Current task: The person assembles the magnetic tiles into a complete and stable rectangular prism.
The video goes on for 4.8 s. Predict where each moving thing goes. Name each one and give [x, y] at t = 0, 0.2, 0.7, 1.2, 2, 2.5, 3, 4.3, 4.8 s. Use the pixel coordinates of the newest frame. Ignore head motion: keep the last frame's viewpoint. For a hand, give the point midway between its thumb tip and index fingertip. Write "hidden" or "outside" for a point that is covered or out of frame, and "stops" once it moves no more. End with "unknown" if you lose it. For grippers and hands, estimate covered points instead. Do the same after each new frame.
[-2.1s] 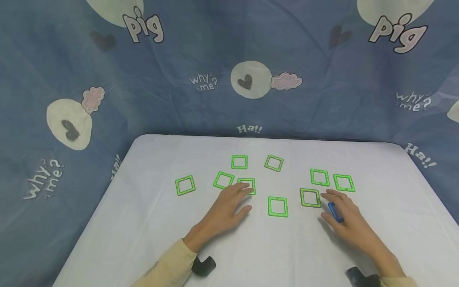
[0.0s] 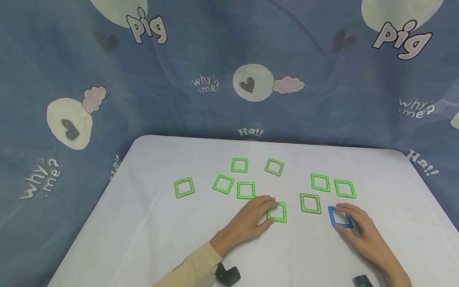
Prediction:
blue square magnetic tile: [341, 217] [341, 217] [341, 217] [335, 215] [316, 220] [304, 222] [298, 223] [291, 222] [290, 221]
green square magnetic tile: [277, 211] [277, 211] [278, 210] [274, 209] [265, 211] [264, 213] [263, 214] [265, 217] [265, 218]
left hand: [269, 210] [269, 210] [270, 210] [266, 209] [258, 210] [256, 215] [253, 220] [254, 223] [255, 224]
right hand: [327, 216] [327, 215] [327, 216] [321, 211] [302, 217] [289, 221] [284, 221] [277, 220] [278, 221]

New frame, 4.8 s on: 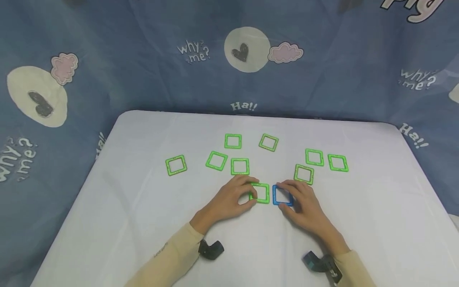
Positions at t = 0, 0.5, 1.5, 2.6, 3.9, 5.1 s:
left hand: [249, 199] [249, 199] [249, 200] [251, 194] [209, 163] [171, 163]

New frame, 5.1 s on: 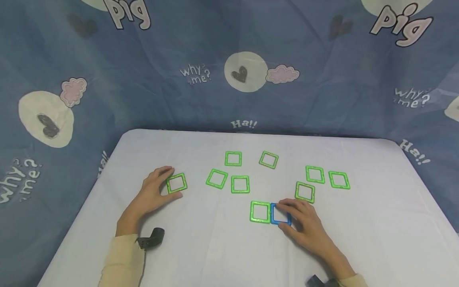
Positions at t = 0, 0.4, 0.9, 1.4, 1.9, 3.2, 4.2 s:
green and red square magnetic tile: [176, 183] [177, 183] [177, 183] [174, 179] [174, 181] [203, 192] [219, 202]
left hand: [172, 181] [170, 182] [170, 184] [168, 180] [169, 181] [197, 191] [213, 201]

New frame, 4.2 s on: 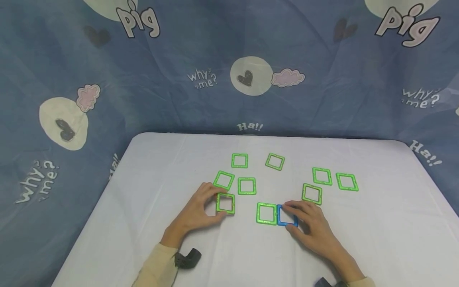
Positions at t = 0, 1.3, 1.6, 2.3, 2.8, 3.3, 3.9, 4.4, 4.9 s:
green and red square magnetic tile: [226, 203] [240, 209] [244, 210] [246, 210] [250, 209] [251, 210] stops
left hand: [220, 202] [234, 208] [239, 209] [242, 206] [248, 207] stops

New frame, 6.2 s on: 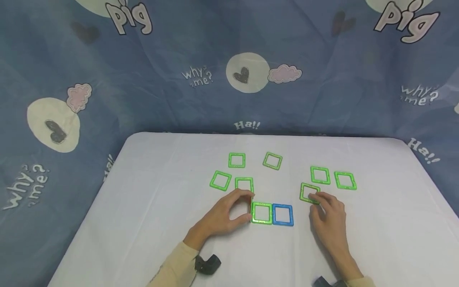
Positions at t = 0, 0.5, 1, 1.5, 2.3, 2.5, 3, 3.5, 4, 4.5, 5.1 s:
green and red square magnetic tile: [310, 193] [309, 193] [302, 183] [288, 182] [277, 186] [275, 188] [270, 192] [267, 194] [265, 196] stops
right hand: [304, 201] [302, 200] [298, 186] [286, 179] [275, 184] [273, 185] [266, 188] [264, 191] [260, 193] [259, 195] [258, 196]

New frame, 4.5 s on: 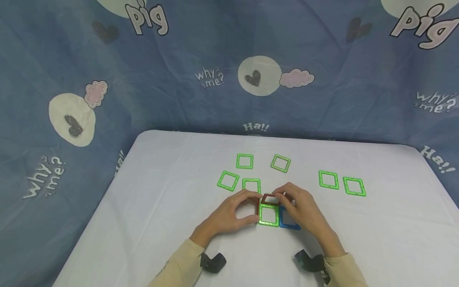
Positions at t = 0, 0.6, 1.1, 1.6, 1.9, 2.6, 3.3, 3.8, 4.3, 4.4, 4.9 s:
right hand: [267, 197] [265, 198] [264, 199] [263, 198] [263, 199] [264, 199] [278, 191] [288, 187] [299, 183] [301, 182] [312, 178]

